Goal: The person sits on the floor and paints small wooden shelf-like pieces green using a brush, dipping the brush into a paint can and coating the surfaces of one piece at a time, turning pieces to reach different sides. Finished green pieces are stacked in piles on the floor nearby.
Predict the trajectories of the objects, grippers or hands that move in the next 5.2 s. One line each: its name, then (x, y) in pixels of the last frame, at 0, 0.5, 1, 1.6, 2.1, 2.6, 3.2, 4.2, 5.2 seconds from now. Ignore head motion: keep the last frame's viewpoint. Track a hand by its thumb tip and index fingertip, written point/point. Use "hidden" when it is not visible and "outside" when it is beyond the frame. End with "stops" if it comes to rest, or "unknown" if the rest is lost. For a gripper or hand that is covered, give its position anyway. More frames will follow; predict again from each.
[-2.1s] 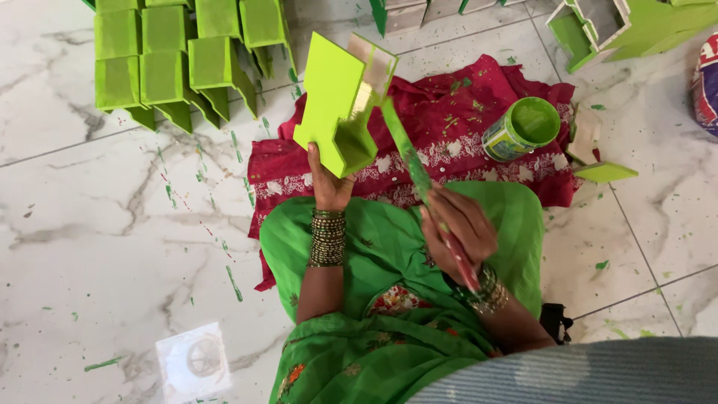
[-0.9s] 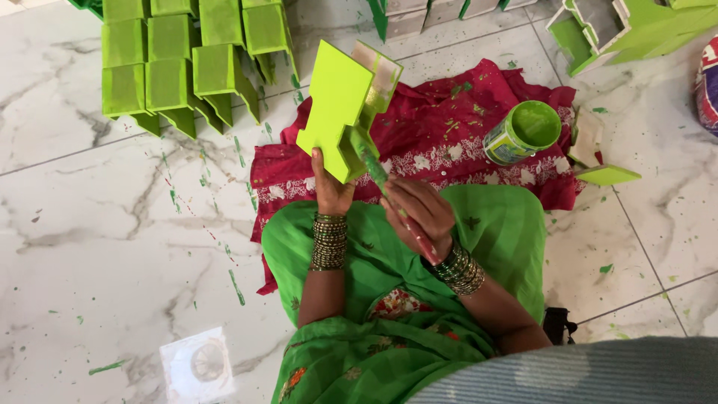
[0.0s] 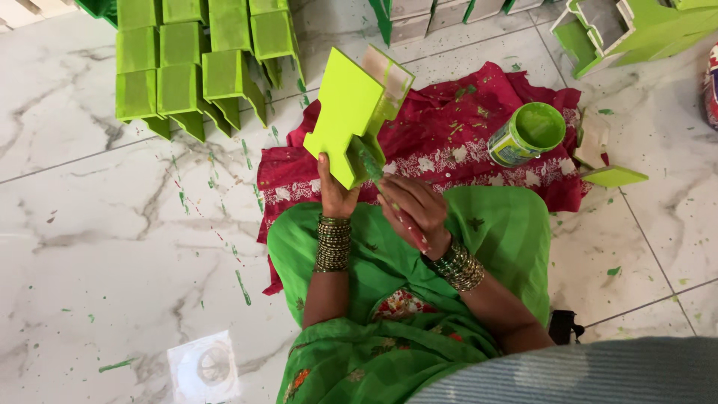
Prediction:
lime green U-shaped wooden piece: (355, 116) (345, 116) (346, 116) (344, 117) (345, 116) (347, 115) (399, 171) (386, 139) (356, 122)
paintbrush with red handle: (387, 191) (423, 194) (417, 172) (421, 189) (412, 180) (545, 177) (573, 208) (606, 189) (412, 200)
left hand: (318, 157)/(339, 139) (312, 158)/(329, 139) (311, 158)/(331, 141) (309, 156)/(330, 137) (311, 156)/(330, 139) (318, 159)/(328, 140) (373, 207)/(355, 138) (337, 175)/(351, 157) (323, 169)/(344, 147)
right hand: (381, 195)/(384, 184) (419, 207)/(431, 194) (409, 176)/(420, 165) (408, 191)/(421, 181) (406, 190)/(415, 178) (542, 179)/(564, 174) (582, 230)/(607, 223) (636, 237)/(664, 225) (413, 214)/(414, 208)

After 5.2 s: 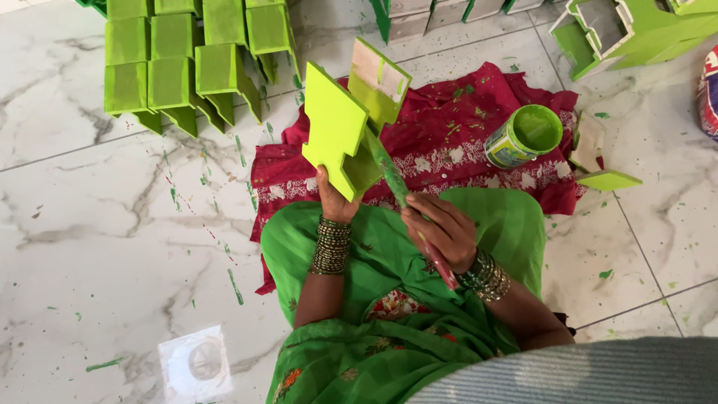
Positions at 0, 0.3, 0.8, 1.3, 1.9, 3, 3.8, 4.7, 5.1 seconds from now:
paintbrush with red handle: (406, 202) (435, 225) (392, 212) (412, 220) (458, 221) (435, 231) (446, 224) (445, 226) (460, 223)
right hand: (407, 216)/(408, 211) (438, 244)/(445, 239) (388, 216)/(390, 210) (417, 241)/(421, 235) (463, 246)/(479, 246) (437, 242)/(444, 240) (444, 238)/(456, 234) (448, 238)/(459, 235) (462, 238)/(477, 237)

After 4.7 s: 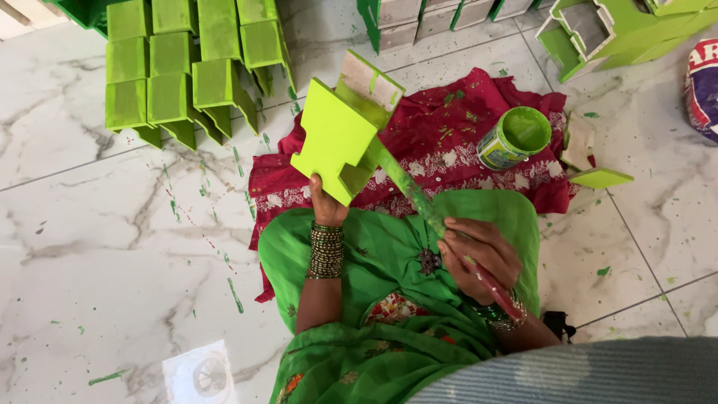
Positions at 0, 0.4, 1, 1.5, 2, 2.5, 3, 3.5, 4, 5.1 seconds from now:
lime green U-shaped wooden piece: (344, 129) (346, 130) (345, 129) (342, 128) (335, 125) (335, 127) (317, 143) (313, 148) (315, 153) (313, 154)
paintbrush with red handle: (439, 227) (453, 223) (452, 218) (424, 208) (425, 212) (557, 159) (572, 170) (512, 193) (468, 174) (483, 187)
left hand: (312, 178)/(327, 156) (313, 177)/(327, 156) (312, 177)/(328, 154) (310, 175)/(325, 152) (307, 170)/(323, 149) (304, 175)/(319, 154) (294, 176)/(327, 155) (309, 174)/(343, 154) (314, 177)/(341, 157) (324, 173)/(355, 151)
right hand: (442, 239)/(453, 234) (457, 238)/(470, 235) (456, 236)/(469, 231) (422, 221)/(430, 217) (429, 227)/(436, 224) (574, 167)/(584, 167) (587, 170)/(598, 174) (549, 204)/(552, 193) (498, 178)/(497, 167) (524, 190)/(521, 183)

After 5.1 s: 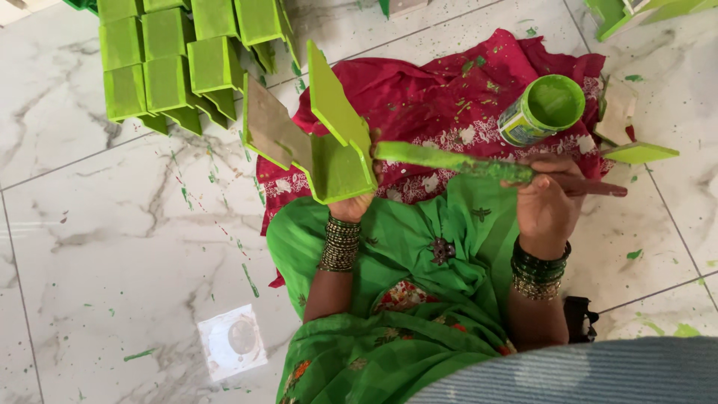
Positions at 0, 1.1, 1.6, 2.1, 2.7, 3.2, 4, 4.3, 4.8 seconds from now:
lime green U-shaped wooden piece: (317, 137) (326, 139) (333, 136) (337, 132) (337, 132) (332, 129) (332, 128) (327, 128) (315, 137)
paintbrush with red handle: (499, 171) (492, 182) (503, 173) (499, 160) (509, 163) (500, 190) (501, 148) (558, 123) (672, 129)
left hand: (329, 157)/(361, 131) (331, 157)/(361, 132) (327, 157)/(366, 136) (328, 155)/(371, 135) (321, 156)/(369, 134) (329, 150)/(366, 127) (331, 147)/(371, 129) (331, 145)/(373, 123) (319, 159)/(348, 139)
right hand: (545, 174)/(542, 166) (527, 188)/(524, 177) (545, 180)/(543, 171) (550, 179)/(556, 166) (539, 181)/(554, 166) (522, 215)/(526, 204) (517, 172)/(537, 154) (584, 153)/(617, 141) (674, 121)/(699, 120)

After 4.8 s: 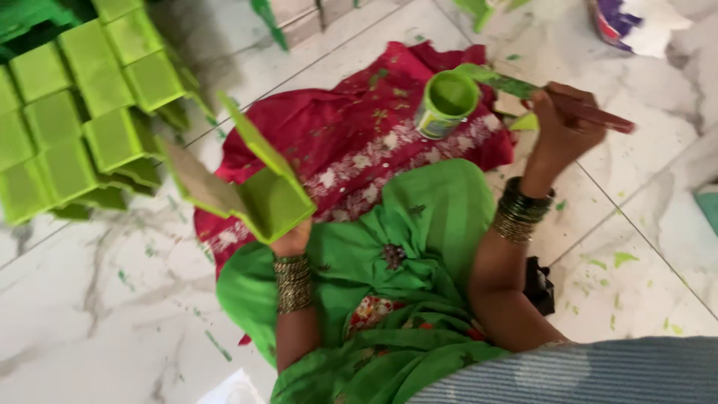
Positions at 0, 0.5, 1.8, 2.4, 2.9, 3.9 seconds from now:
lime green U-shaped wooden piece: (245, 183) (246, 183) (267, 163) (281, 144) (278, 141) (291, 145)
paintbrush with red handle: (541, 98) (485, 109) (517, 115) (501, 128) (494, 117) (355, 193)
left hand: (255, 203)/(278, 176) (237, 218)/(271, 179) (247, 205)/(273, 175) (260, 191)/(282, 163) (261, 190)/(282, 162) (271, 195)/(290, 165)
right hand: (540, 91)/(557, 86) (478, 111)/(485, 102) (522, 112)/(529, 108) (509, 127)/(517, 118) (492, 136)/(506, 128) (366, 204)/(354, 208)

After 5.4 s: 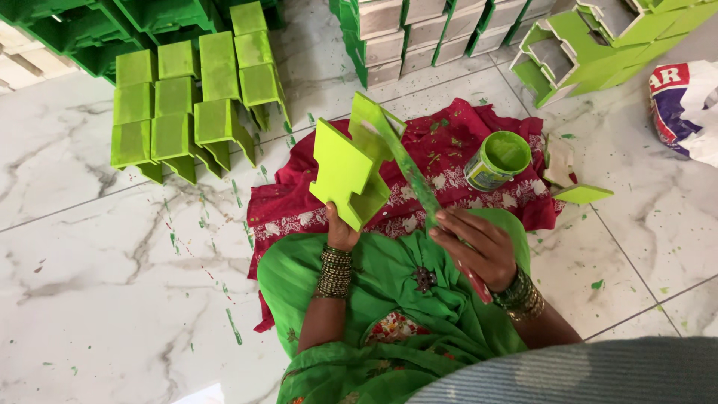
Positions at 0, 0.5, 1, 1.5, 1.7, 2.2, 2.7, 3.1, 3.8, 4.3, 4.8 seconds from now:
lime green U-shaped wooden piece: (356, 164) (357, 166) (350, 166) (346, 166) (342, 165) (340, 161) (347, 165) (339, 157) (342, 156) (377, 172) (387, 178)
paintbrush with red handle: (433, 209) (412, 200) (408, 222) (439, 229) (446, 241) (427, 214) (409, 221) (440, 209) (487, 214) (566, 209) (527, 186)
left hand: (325, 201)/(346, 182) (325, 201)/(345, 182) (319, 202)/(343, 184) (317, 205)/(340, 183) (315, 205)/(337, 183) (314, 201)/(335, 180) (317, 202)/(339, 182) (315, 199)/(336, 178) (324, 202)/(338, 180) (377, 213)/(328, 172) (383, 221)/(337, 173)
right hand: (441, 234)/(433, 229) (420, 225)/(413, 217) (415, 240)/(407, 236) (453, 256)/(444, 251) (454, 269)/(452, 268) (439, 236)/(432, 233) (421, 245)/(414, 236) (449, 232)/(446, 230) (491, 239)/(499, 240) (568, 221)/(595, 213) (519, 193)/(537, 176)

